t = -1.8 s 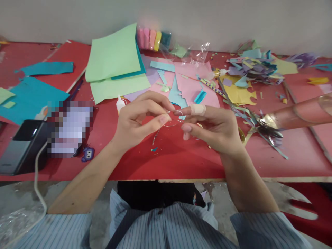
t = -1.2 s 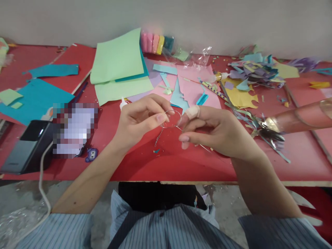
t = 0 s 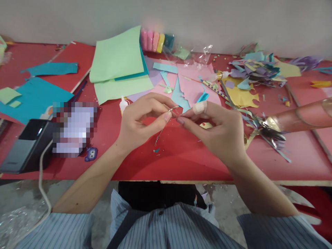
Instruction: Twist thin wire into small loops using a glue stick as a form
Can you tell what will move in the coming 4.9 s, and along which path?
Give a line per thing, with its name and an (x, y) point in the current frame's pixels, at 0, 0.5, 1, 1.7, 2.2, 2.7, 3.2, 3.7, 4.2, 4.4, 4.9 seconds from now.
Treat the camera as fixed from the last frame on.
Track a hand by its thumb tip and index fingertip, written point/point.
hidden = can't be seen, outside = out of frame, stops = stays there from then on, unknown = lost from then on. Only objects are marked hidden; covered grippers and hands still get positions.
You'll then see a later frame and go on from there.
right hand: (180, 120)/(183, 121) (176, 123)/(177, 104) (176, 124)/(175, 111) (177, 122)/(176, 117) (176, 123)/(173, 109) (175, 126)/(172, 113) (175, 127)/(169, 114) (175, 126)/(171, 112) (176, 124)/(173, 114) (177, 122)/(173, 115) (177, 121)/(172, 114)

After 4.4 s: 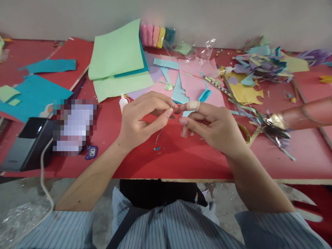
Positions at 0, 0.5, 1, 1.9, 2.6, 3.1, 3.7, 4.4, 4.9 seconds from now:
left hand: (172, 109)/(174, 118) (173, 110)/(173, 119) (172, 111)/(173, 118) (172, 112)/(174, 118) (171, 109)/(172, 113) (174, 103)/(171, 112) (176, 112)/(173, 117) (173, 112)/(172, 119) (175, 117)/(170, 122)
right hand: (178, 120)/(174, 112) (178, 119)/(172, 111) (178, 119)/(174, 113) (177, 124)/(172, 111) (189, 107)/(189, 104) (182, 115)/(177, 112) (182, 113)/(180, 116) (180, 115)/(177, 118) (180, 122)/(180, 124)

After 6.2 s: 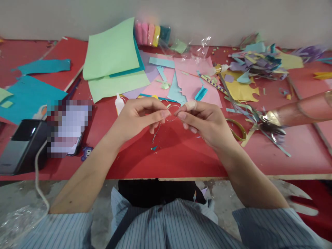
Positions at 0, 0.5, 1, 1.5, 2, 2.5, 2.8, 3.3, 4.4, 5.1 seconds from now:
left hand: (170, 113)/(168, 118) (172, 119)/(169, 122) (170, 118)/(164, 121) (166, 113)/(162, 117) (164, 109)/(162, 111) (168, 111)/(164, 114) (171, 112)/(166, 117) (170, 114)/(167, 118) (170, 112)/(173, 115) (171, 113)/(170, 115)
right hand: (177, 113)/(176, 116) (180, 118)/(179, 121) (180, 112)/(171, 116) (195, 102)/(189, 77) (184, 116)/(182, 119) (179, 117)/(179, 127) (183, 113)/(179, 118) (184, 111)/(184, 116) (183, 111)/(184, 116) (181, 114)/(179, 108)

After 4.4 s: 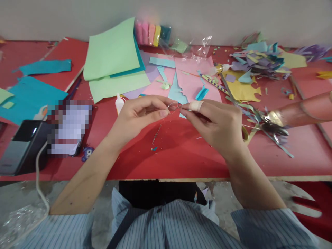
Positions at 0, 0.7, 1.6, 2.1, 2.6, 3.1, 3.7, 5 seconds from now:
thin silver wire: (175, 109) (175, 111) (175, 113) stops
right hand: (184, 111)/(185, 116) (182, 114)/(179, 109) (182, 118)/(179, 110) (181, 119)/(180, 114) (180, 119)/(183, 115) (179, 119)/(184, 118) (178, 120)/(175, 117) (177, 119)/(176, 118)

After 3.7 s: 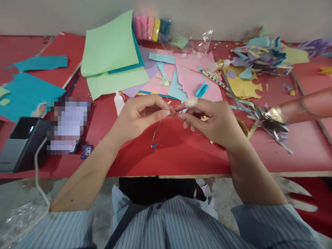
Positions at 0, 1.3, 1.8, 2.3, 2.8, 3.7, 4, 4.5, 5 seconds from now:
left hand: (172, 113)/(171, 116) (168, 107)/(168, 111) (168, 109)/(169, 111) (169, 109)/(170, 113) (169, 109)/(170, 111) (169, 110)/(169, 113) (170, 110)/(168, 113) (175, 114)/(169, 118) (175, 114)/(169, 117)
right hand: (178, 116)/(175, 114) (177, 115)/(176, 114) (178, 113)/(173, 116) (177, 113)/(176, 114) (180, 111)/(181, 122) (179, 111)/(176, 109) (180, 113)/(176, 112) (177, 121)/(180, 124) (176, 121)/(179, 122)

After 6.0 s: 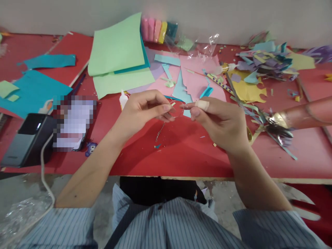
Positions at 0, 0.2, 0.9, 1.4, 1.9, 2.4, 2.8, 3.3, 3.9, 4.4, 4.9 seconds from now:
right hand: (191, 109)/(188, 122) (194, 108)/(184, 102) (187, 117)/(181, 101) (188, 114)/(182, 105) (188, 115)/(178, 114) (189, 116)/(180, 114) (189, 116)/(186, 117) (189, 113)/(187, 116) (185, 116)/(183, 118) (187, 112)/(185, 112) (183, 116)/(182, 114)

